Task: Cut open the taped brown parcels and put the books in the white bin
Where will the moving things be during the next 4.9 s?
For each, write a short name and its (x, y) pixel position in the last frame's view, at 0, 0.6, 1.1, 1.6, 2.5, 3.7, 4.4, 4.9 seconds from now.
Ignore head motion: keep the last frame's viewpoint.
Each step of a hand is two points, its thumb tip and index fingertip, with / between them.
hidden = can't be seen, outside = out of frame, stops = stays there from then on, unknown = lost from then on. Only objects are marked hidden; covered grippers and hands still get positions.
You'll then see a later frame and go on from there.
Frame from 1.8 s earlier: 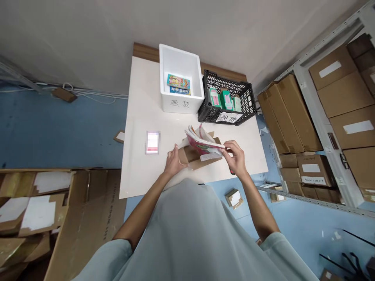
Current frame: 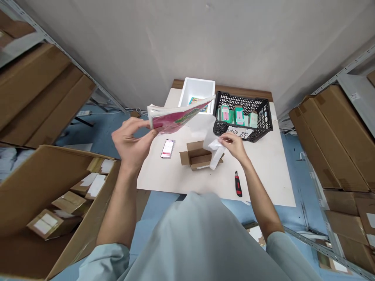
pink book: (178, 116) (194, 130) (193, 136) (194, 140) (205, 142) (208, 146) (200, 144) (201, 139)
white wrapping sheet: (213, 146) (207, 155) hidden hidden (185, 143) stops
left hand: (162, 127)/(156, 126) (182, 134)/(177, 134) (187, 139)/(186, 133) (174, 151)/(176, 151) (198, 163)/(200, 156) (192, 148)/(196, 149) (180, 139)/(182, 136) (179, 138)/(178, 137)
right hand: (218, 140)/(217, 140) (206, 147)/(207, 142) (196, 149)/(197, 144) (199, 152)/(201, 149) unknown

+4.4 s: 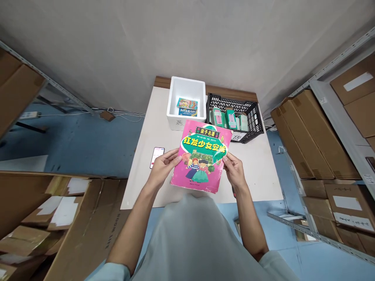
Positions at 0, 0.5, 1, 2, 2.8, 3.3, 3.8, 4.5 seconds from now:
pink book: (201, 155) (203, 152) (203, 160) (201, 152) (200, 155) (211, 153) (191, 133) (189, 105)
white wrapping sheet: (187, 158) (187, 158) (187, 158) (187, 158) (187, 158) (187, 158) (187, 158) (198, 165)
left hand: (184, 156)/(181, 148) (184, 157)/(180, 154) (181, 156)/(174, 160) (186, 153)/(181, 160) (190, 159)/(189, 155) (202, 166)/(203, 158) (177, 121)/(172, 120) (194, 158)/(200, 148)
right hand: (222, 156)/(215, 151) (222, 154)/(217, 151) (224, 159)/(222, 152) (219, 156)/(219, 161) (212, 155)/(212, 152) (205, 152)/(205, 152) (204, 123)/(205, 124) unknown

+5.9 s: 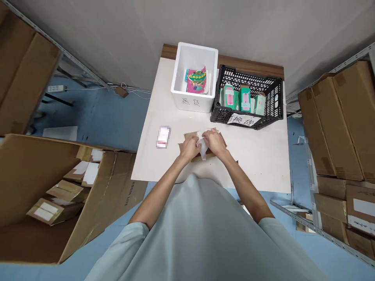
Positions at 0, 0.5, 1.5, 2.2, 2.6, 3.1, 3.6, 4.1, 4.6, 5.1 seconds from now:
open small cardboard box: (203, 146) (202, 146) (210, 158) (240, 208) (234, 213) stops
white wrapping sheet: (202, 145) (206, 144) (212, 164) (276, 254) (236, 219) stops
left hand: (199, 144)/(201, 142) (181, 151)/(174, 145) (192, 151)/(195, 152) (268, 222)/(263, 216) (274, 236)/(269, 227) (251, 207)/(242, 198) (180, 210)/(183, 199) (47, 271)/(70, 248) outside/(17, 266) outside/(17, 248)
right hand: (205, 139)/(201, 139) (217, 135)/(216, 135) (233, 177)/(226, 175) outside/(270, 268) outside/(269, 278) (278, 233)/(263, 224) (217, 209)/(216, 199) (87, 242)/(107, 221) (13, 243)/(42, 226) (40, 219)/(54, 212)

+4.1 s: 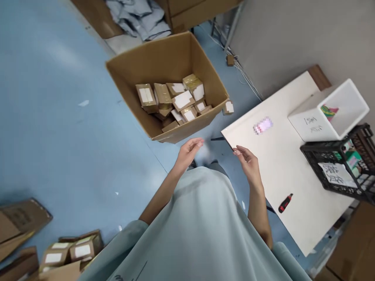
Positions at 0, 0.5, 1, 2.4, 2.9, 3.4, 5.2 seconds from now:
taped brown parcel with white label: (146, 97) (146, 97) (146, 97) (161, 91) (240, 127) (259, 148) (261, 149)
left hand: (204, 143)/(203, 140) (158, 114)/(161, 118) (147, 99)/(150, 104) (149, 81)/(150, 77) (229, 130)/(228, 132) (251, 156)/(248, 156) (157, 96)/(155, 92)
right hand: (236, 150)/(235, 147) (187, 106)/(189, 109) (174, 101)/(177, 104) (172, 98)/(174, 103) (256, 121)/(260, 122) (272, 142)/(273, 140) (162, 106)/(163, 107)

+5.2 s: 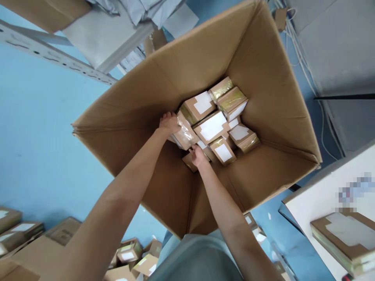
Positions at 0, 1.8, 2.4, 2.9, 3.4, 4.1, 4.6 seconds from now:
taped brown parcel: (185, 131) (374, 259) outside stops
brown parcel with yellowish tape: (233, 103) (233, 103) (233, 103) (233, 103) (233, 103) (222, 92) (217, 96)
left hand: (180, 128)/(174, 117) outside (330, 262)/(303, 228) (247, 202)/(240, 189) (220, 162)/(217, 158) (208, 111)/(206, 103) (215, 104)/(218, 102)
right hand: (189, 143)/(191, 144) outside outside (311, 221)/(291, 195) (265, 174)/(255, 164) (227, 102)/(225, 97) (233, 97)/(230, 90)

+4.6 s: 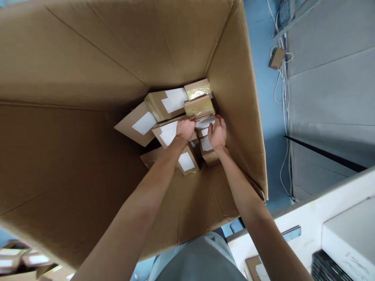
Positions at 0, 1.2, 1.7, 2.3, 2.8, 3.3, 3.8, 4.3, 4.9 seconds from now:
taped brown parcel with white label: (258, 270) (258, 270) (258, 270) (258, 270) (258, 270) (268, 262) (284, 262) (303, 265) (299, 276)
brown parcel with yellowish tape: (200, 112) (264, 218) outside outside outside outside outside outside outside
right hand: (212, 124)/(211, 114) outside/(335, 267) outside outside outside outside outside outside outside

